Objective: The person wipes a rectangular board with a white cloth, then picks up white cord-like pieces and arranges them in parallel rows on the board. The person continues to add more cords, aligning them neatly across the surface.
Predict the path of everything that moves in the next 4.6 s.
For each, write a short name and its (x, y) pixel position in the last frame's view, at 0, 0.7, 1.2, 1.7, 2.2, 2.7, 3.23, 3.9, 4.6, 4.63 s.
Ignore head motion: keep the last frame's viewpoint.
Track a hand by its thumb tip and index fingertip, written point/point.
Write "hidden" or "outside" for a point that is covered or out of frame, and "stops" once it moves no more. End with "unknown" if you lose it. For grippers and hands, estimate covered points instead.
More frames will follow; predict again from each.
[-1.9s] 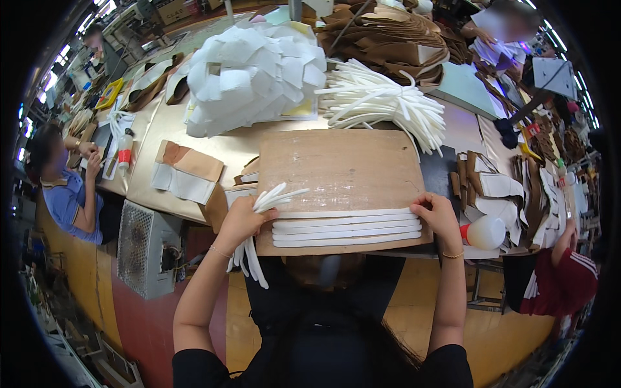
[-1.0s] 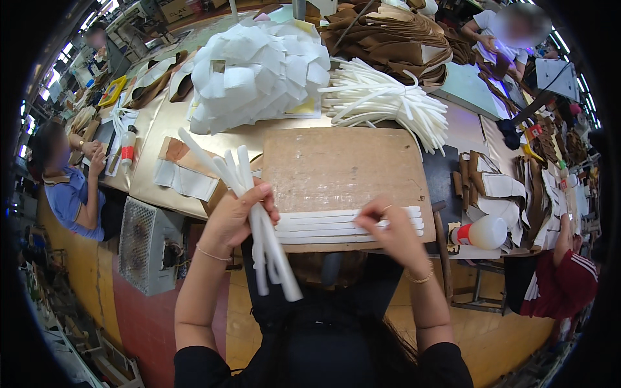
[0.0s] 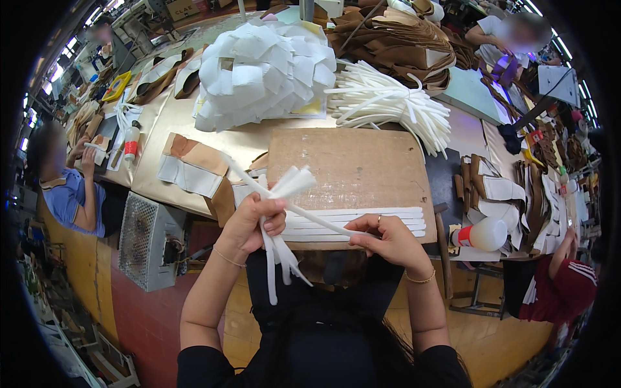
small bunch of white cords: (272, 221) (271, 224) (281, 255) (262, 240) (258, 212) (259, 209) (269, 204) (273, 227) (325, 242) (325, 242)
white cord: (289, 207) (373, 246) (353, 268) (360, 225) (355, 203) (349, 206) stops
left hand: (285, 205)/(289, 192) (277, 197)/(295, 202) (296, 253)/(318, 263) (284, 233)/(283, 232) (281, 202)/(279, 202) (281, 205)/(278, 205) (284, 206)/(275, 198) (295, 209)/(298, 213) (334, 233)/(337, 226) (335, 234)/(337, 227)
right hand: (352, 237)/(346, 230) (424, 253)/(405, 249) (431, 244)/(423, 238) (425, 222)/(424, 219) (417, 199)/(418, 198) (417, 203)/(419, 201) (417, 202)/(422, 199) (368, 239)/(375, 207) (335, 247)/(340, 241) (337, 245)/(341, 241)

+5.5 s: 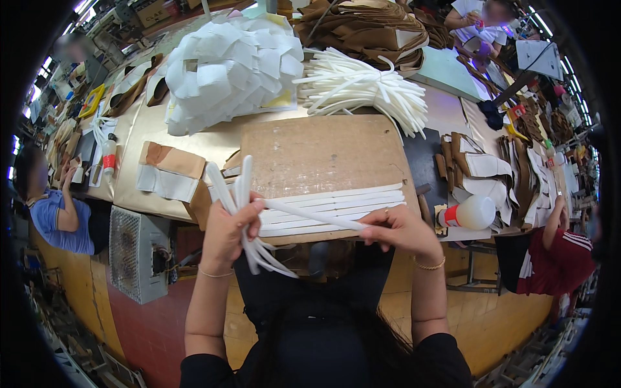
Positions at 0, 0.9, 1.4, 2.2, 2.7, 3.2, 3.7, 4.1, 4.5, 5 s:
small bunch of white cords: (243, 218) (238, 207) (243, 206) (265, 217) (232, 223) (244, 190) (242, 194) (242, 192) (275, 214) (245, 208)
white cord: (315, 215) (326, 188) (325, 188) (297, 224) (324, 184) stops
white cord: hidden hidden hidden hidden (297, 221) (329, 181) (324, 181) (324, 180) stops
left hand: (262, 203)/(259, 201) (257, 195)/(254, 196) (261, 195)/(253, 190) (272, 189)/(282, 197) (261, 210)/(257, 214) (261, 185)/(256, 190) (262, 187)/(254, 189) (262, 185)/(253, 182) (279, 192)/(289, 185) (266, 201)/(272, 200)
right hand: (362, 230)/(356, 227) (394, 180)/(398, 178) (396, 179)/(401, 174) (328, 191)/(328, 184) (337, 240)/(332, 227) (394, 174)/(396, 174) (391, 176)/(396, 174) (390, 175)/(396, 171) (286, 218)/(293, 210) (304, 215)/(307, 215)

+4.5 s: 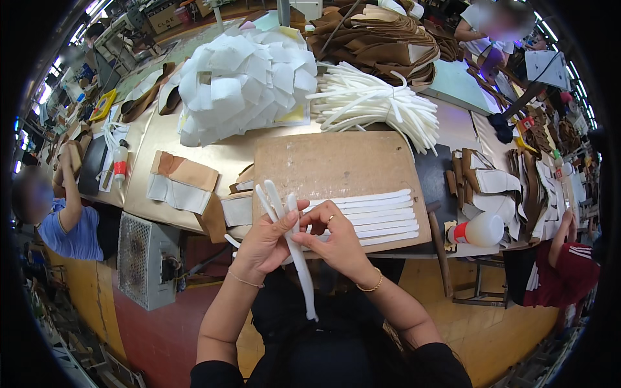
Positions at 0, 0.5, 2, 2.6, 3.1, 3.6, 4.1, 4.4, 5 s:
small bunch of white cords: (288, 231) (259, 225) (249, 205) (257, 203) (275, 219) (252, 230) (252, 230) (254, 228) (268, 229)
white cord: hidden (303, 225) (338, 192) stops
left hand: (293, 210)/(302, 202) (281, 219)/(286, 218) (275, 193)/(268, 198) (278, 200)/(268, 199) (278, 188)/(300, 186) (252, 198)/(270, 199) (252, 199)/(270, 201) (253, 195)/(272, 198) (278, 201)/(289, 208)
right hand: (299, 236)/(306, 227) (317, 234)/(320, 233) (403, 184)/(405, 183) (400, 187)/(405, 180) (320, 228)/(321, 216) (345, 207)/(335, 203) (339, 203)/(327, 194) (337, 199)/(331, 192) (334, 190)/(337, 191)

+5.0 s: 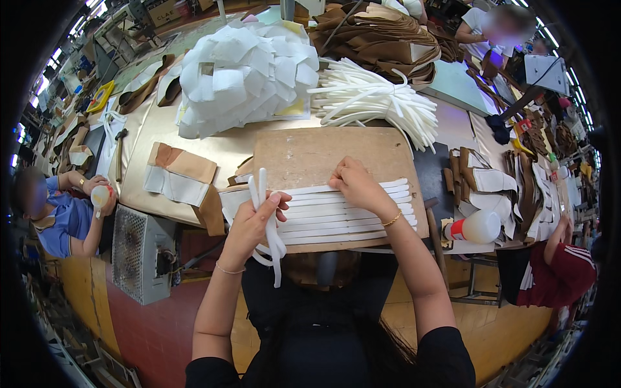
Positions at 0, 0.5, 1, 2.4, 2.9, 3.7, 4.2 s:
small bunch of white cords: (267, 221) (265, 219) (255, 237) (251, 201) (246, 204) (269, 201) hidden
white cord: hidden hidden (280, 221) (334, 183) stops
left hand: (277, 194)/(288, 201) (271, 189)/(284, 195) (263, 211)/(277, 205) (276, 185)/(270, 185) (265, 168)/(267, 173) (267, 179)/(283, 180) (274, 192)/(274, 190)
right hand: (332, 184)/(335, 185) (329, 185)/(334, 181) (290, 233)/(291, 227) (398, 176)/(400, 175) (379, 180)/(384, 176) (320, 227)/(315, 228) (339, 226)/(332, 228)

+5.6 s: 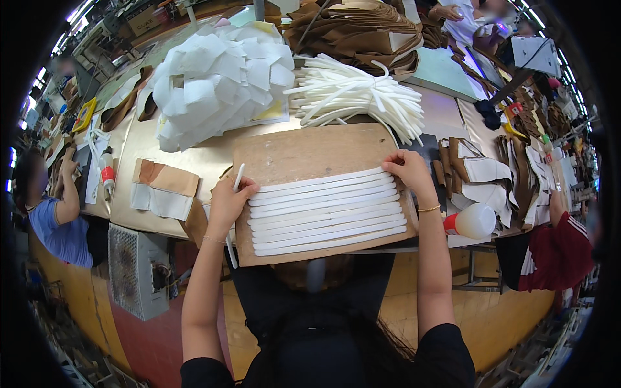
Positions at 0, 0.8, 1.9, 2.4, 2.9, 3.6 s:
white cord: (231, 211) (257, 209) (306, 170) (316, 175) (318, 174) (323, 176)
left hand: (255, 187)/(251, 188) (264, 192)/(288, 198) (256, 175)/(252, 175) (256, 181)/(253, 180) (262, 184)/(256, 182) (338, 156)/(342, 129)
right hand: (385, 166)/(387, 164) (318, 195)/(318, 183) (377, 156)/(381, 160) (379, 163)/(389, 166) (381, 164)/(389, 163) (358, 92)/(359, 58)

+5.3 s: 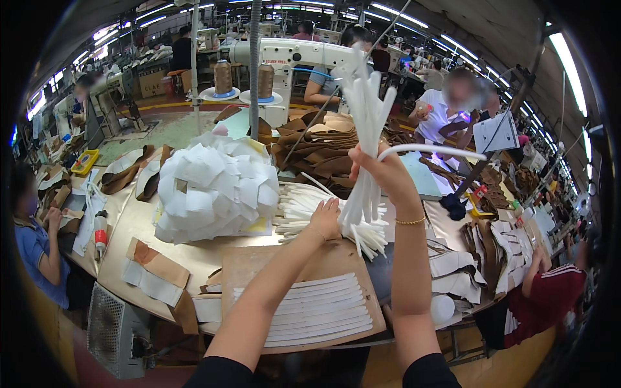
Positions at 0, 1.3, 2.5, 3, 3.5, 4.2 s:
thick bunch of white cords: (367, 160) (276, 280) (211, 280) (190, 292) (204, 289) (219, 289)
white cord: hidden (293, 258) (272, 283) (271, 285) (288, 273) (293, 275)
left hand: (337, 237)/(341, 209) (292, 271)/(298, 263) (218, 258)/(225, 249) (207, 274)/(204, 265) (222, 276)/(220, 272) (238, 275)/(235, 275)
right hand: (353, 152)/(357, 155) (307, 298)/(311, 281) (308, 311)/(318, 296) (337, 306)/(331, 302) (353, 264)/(352, 264) (352, 264)/(354, 261)

